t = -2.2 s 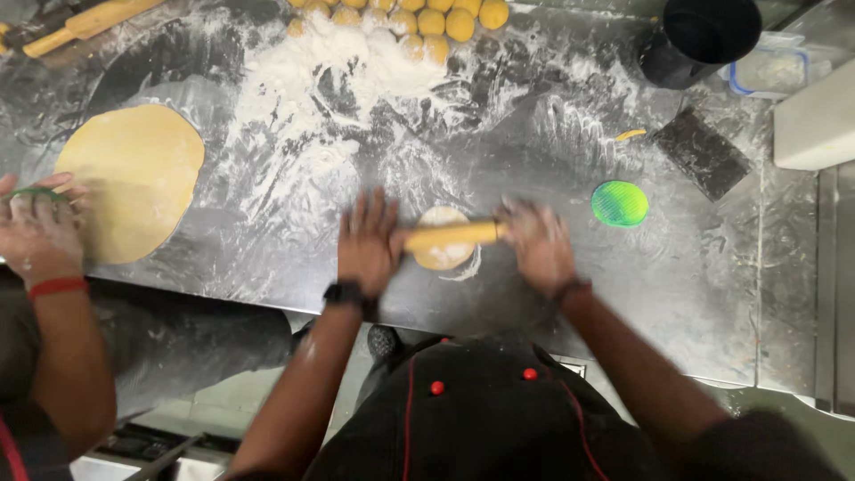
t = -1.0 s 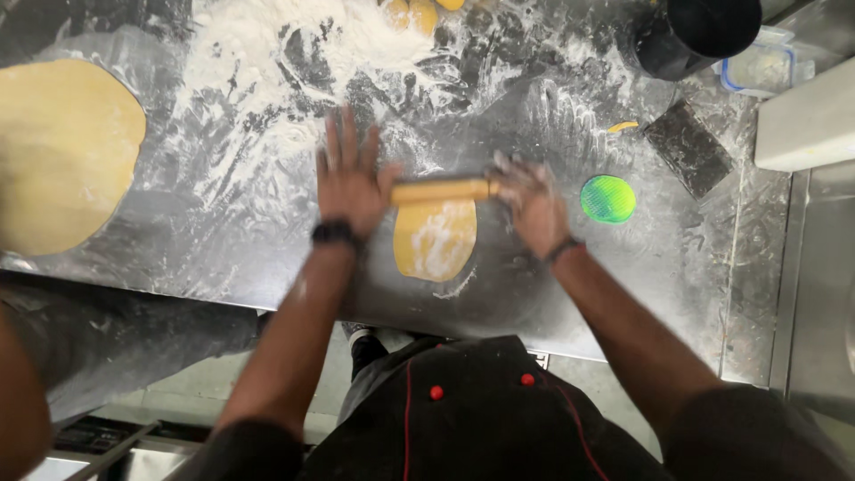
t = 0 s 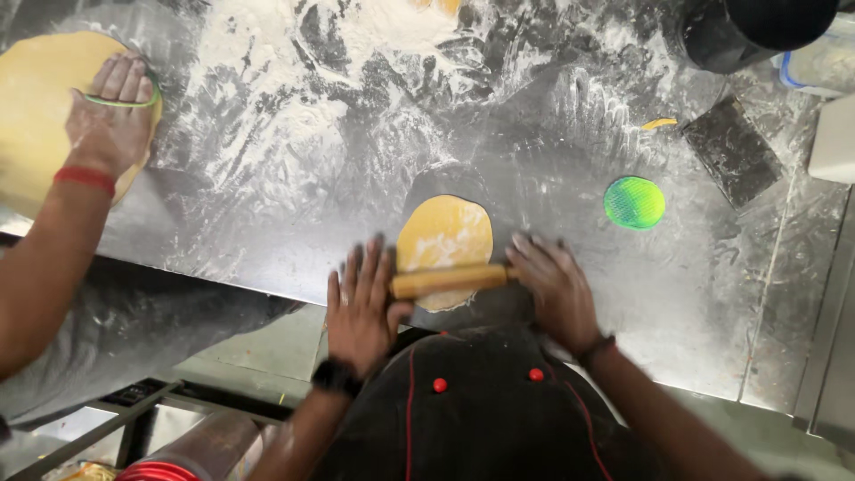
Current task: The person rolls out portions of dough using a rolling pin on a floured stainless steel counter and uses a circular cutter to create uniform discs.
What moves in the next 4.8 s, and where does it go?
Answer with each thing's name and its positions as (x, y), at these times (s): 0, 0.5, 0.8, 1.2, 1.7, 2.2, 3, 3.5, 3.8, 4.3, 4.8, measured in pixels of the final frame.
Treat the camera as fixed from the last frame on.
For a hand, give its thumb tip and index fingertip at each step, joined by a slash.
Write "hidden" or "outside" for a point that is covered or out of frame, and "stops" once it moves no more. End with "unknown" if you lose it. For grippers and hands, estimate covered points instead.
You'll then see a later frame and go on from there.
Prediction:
wooden rolling pin: (450, 281) (453, 301) (445, 204) (443, 252) (449, 282) (435, 276) (370, 268) (373, 260) (375, 262) (363, 258) (391, 273)
round piece of yellow dough: (445, 251) (441, 256) (448, 237) (440, 249) (441, 252) (427, 215) (472, 215) outside (417, 43) (595, 96) (485, 191)
left hand: (414, 301)/(386, 248) (381, 313)/(380, 273) (370, 239)/(360, 206) (364, 274)/(358, 240) (358, 306)/(356, 273) (361, 292)/(351, 259) (329, 272)/(311, 214) (335, 272)/(320, 223) (336, 274)/(321, 223) (317, 264)/(310, 217) (346, 280)/(346, 236)
right hand: (528, 279)/(512, 252) (549, 289)/(520, 272) (539, 206)/(511, 187) (531, 246)/(507, 228) (544, 276)/(517, 256) (523, 292)/(505, 266) (485, 144)/(482, 141) (407, 24)/(398, 0) (472, 36)/(478, 11) (584, 136)/(597, 102) (447, 226)/(461, 180)

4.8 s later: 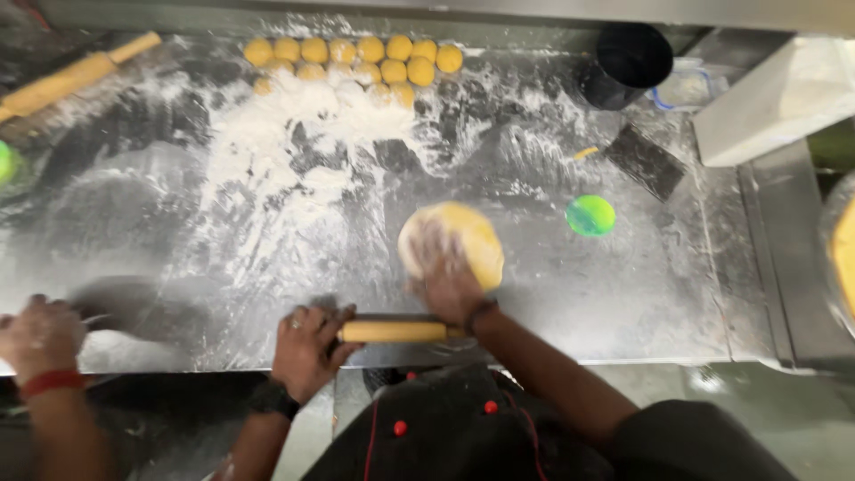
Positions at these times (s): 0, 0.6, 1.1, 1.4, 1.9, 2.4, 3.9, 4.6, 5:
wooden rolling pin: (394, 330) (414, 331) (451, 337) (450, 223) (455, 224) (453, 262) (454, 261) (471, 310) (438, 198)
round piece of yellow dough: (452, 249) (452, 274) (450, 293) (446, 270) (457, 263) (449, 260) (446, 257) (453, 270) (452, 256)
left hand: (358, 346)/(350, 308) (383, 349)/(375, 311) (380, 337)/(391, 304) (389, 244)/(393, 223) (383, 242)/(382, 215) (378, 277)/(376, 245) (378, 288)/(377, 258) (389, 339)/(390, 297) (368, 238)/(363, 214)
right hand: (429, 283)/(430, 244) (438, 318)/(422, 283) (514, 346)/(509, 321) (511, 241)/(498, 224) (523, 235)/(502, 222) (525, 265)/(501, 248) (541, 257)/(515, 237) (554, 284)/(525, 267) (516, 199)/(493, 188)

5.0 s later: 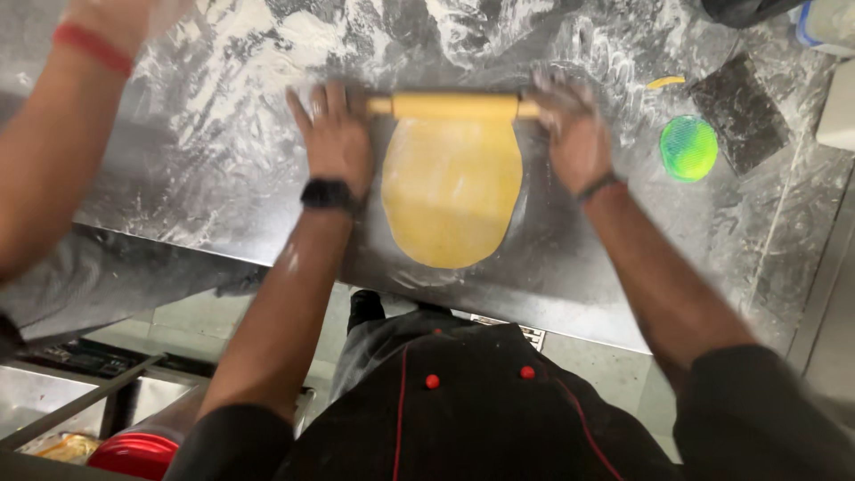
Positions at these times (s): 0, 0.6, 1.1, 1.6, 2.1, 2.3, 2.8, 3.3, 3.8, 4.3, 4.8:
wooden rolling pin: (454, 106) (449, 78) (427, 306) (389, 296) (398, 261) (448, 147) (434, 273) (440, 160) (459, 115) (397, 284) (374, 300)
round piece of yellow dough: (452, 184) (448, 173) (423, 194) (467, 188) (452, 193) (448, 189) (429, 195) (435, 190) (426, 190) (434, 203) (440, 211)
left hand: (356, 135)/(357, 103) (355, 107)/(351, 86) (361, 296)/(379, 264) (325, 282)/(352, 252) (336, 249)/(353, 239) (380, 158)/(389, 140) (333, 276)/(349, 237) (356, 180)/(353, 145) (379, 89)/(390, 54) (308, 249)/(331, 222) (298, 272)/(322, 243)
right hand: (554, 132)/(528, 109) (537, 97)/(516, 80) (454, 224)/(441, 182) (483, 190)/(501, 135) (460, 199)/(458, 180) (545, 154)/(540, 137) (531, 283)/(518, 262) (546, 174)/(517, 157) (554, 152)/(545, 124) (487, 306)/(477, 281) (469, 312)/(460, 293)

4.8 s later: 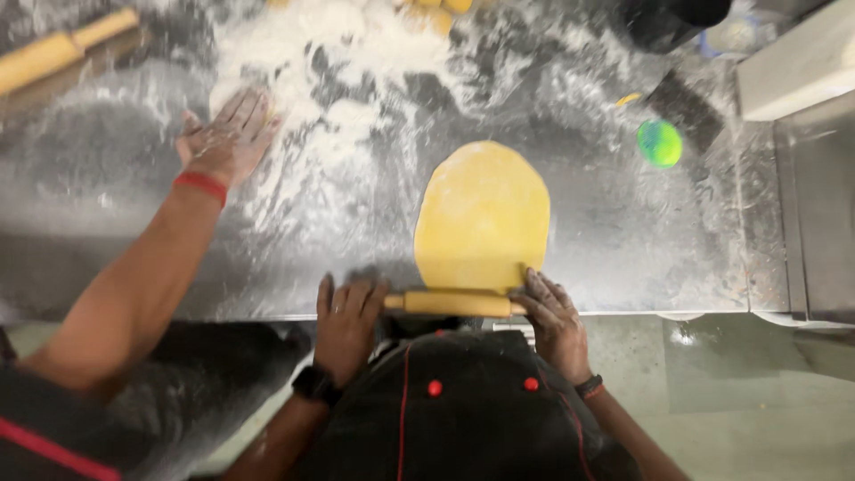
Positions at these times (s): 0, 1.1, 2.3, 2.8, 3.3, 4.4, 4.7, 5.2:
wooden rolling pin: (457, 303) (449, 113) (322, 139) (322, 139) (315, 145) (498, 245) (507, 144) (499, 266)
round piece of yellow dough: (482, 223) (444, 218) (403, 235) (528, 203) (463, 205) (486, 203) (487, 182) (483, 200)
left hand: (362, 308)/(383, 275) (378, 128)/(379, 101) (383, 236)/(386, 219) (569, 252)/(574, 213) (298, 197)/(260, 172) (431, 244)/(441, 223) (433, 155)/(443, 132) (404, 278)/(428, 242)
right hand: (526, 304)/(516, 289) (526, 132)/(513, 120) (422, 250)/(405, 239) (576, 190)/(539, 165) (452, 228)/(446, 193) (568, 265)/(559, 236) (576, 166)/(564, 150) (566, 278)/(554, 258)

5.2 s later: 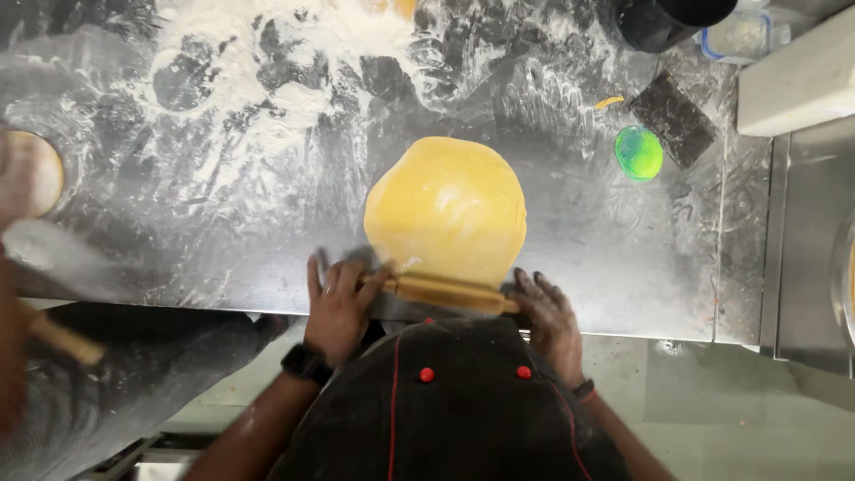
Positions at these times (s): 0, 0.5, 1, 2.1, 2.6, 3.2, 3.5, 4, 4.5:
wooden rolling pin: (450, 294) (431, 304) (420, 308) (460, 153) (517, 175) (492, 213) (483, 241) (479, 196) (473, 230)
round piece of yellow dough: (446, 216) (454, 220) (456, 225) (434, 236) (459, 226) (456, 220) (460, 218) (458, 223) (445, 228)
left hand: (360, 292)/(386, 258) (346, 298)/(363, 264) (338, 314)/(350, 276) (377, 147)/(401, 128) (458, 134)/(472, 128) (429, 171)/(455, 158) (408, 212)/(433, 194) (397, 232)/(410, 197) (393, 269)/(405, 231)
right hand: (526, 304)/(515, 283) (508, 306)/(499, 289) (507, 306)/(497, 290) (544, 194)/(537, 184) (588, 238)/(589, 209) (549, 274)/(548, 242) (557, 294)/(556, 258) (550, 195)/(542, 177) (562, 220)/(544, 206)

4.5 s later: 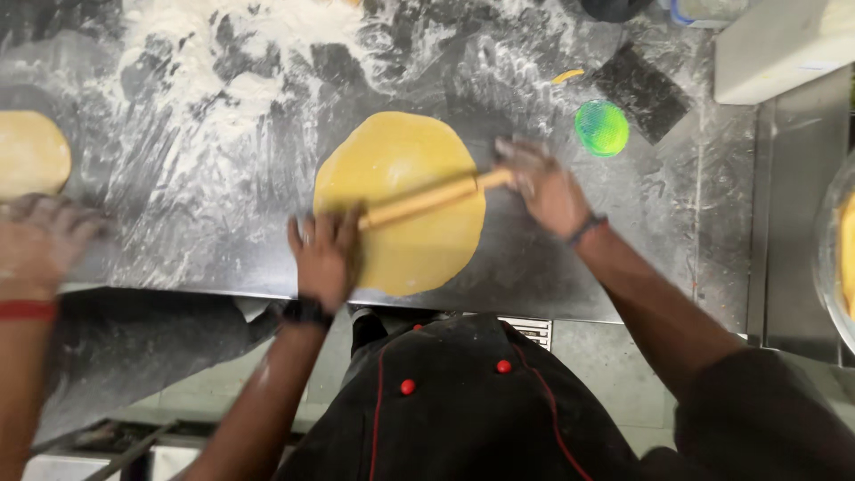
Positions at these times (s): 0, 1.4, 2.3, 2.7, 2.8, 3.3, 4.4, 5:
wooden rolling pin: (419, 202) (295, 232) (313, 201) (316, 269) (328, 237) (348, 197) (379, 187) (259, 205)
round piece of yellow dough: (399, 203) (328, 184) (308, 199) (328, 203) (321, 206) (358, 183) (346, 187) (355, 228)
left hand: (353, 248)/(359, 208) (232, 177)/(262, 156) (239, 167)/(261, 147) (247, 255)/(269, 235) (259, 247)/(275, 225) (281, 232)/(282, 200) (319, 234)/(317, 193) (236, 268)/(230, 257)
right hand: (521, 188)/(501, 174) (382, 303)/(374, 271) (391, 271)/(382, 234) (414, 294)/(401, 262) (427, 277)/(412, 246) (443, 181)/(425, 166) (497, 173)/(469, 152) (567, 158)/(604, 135)

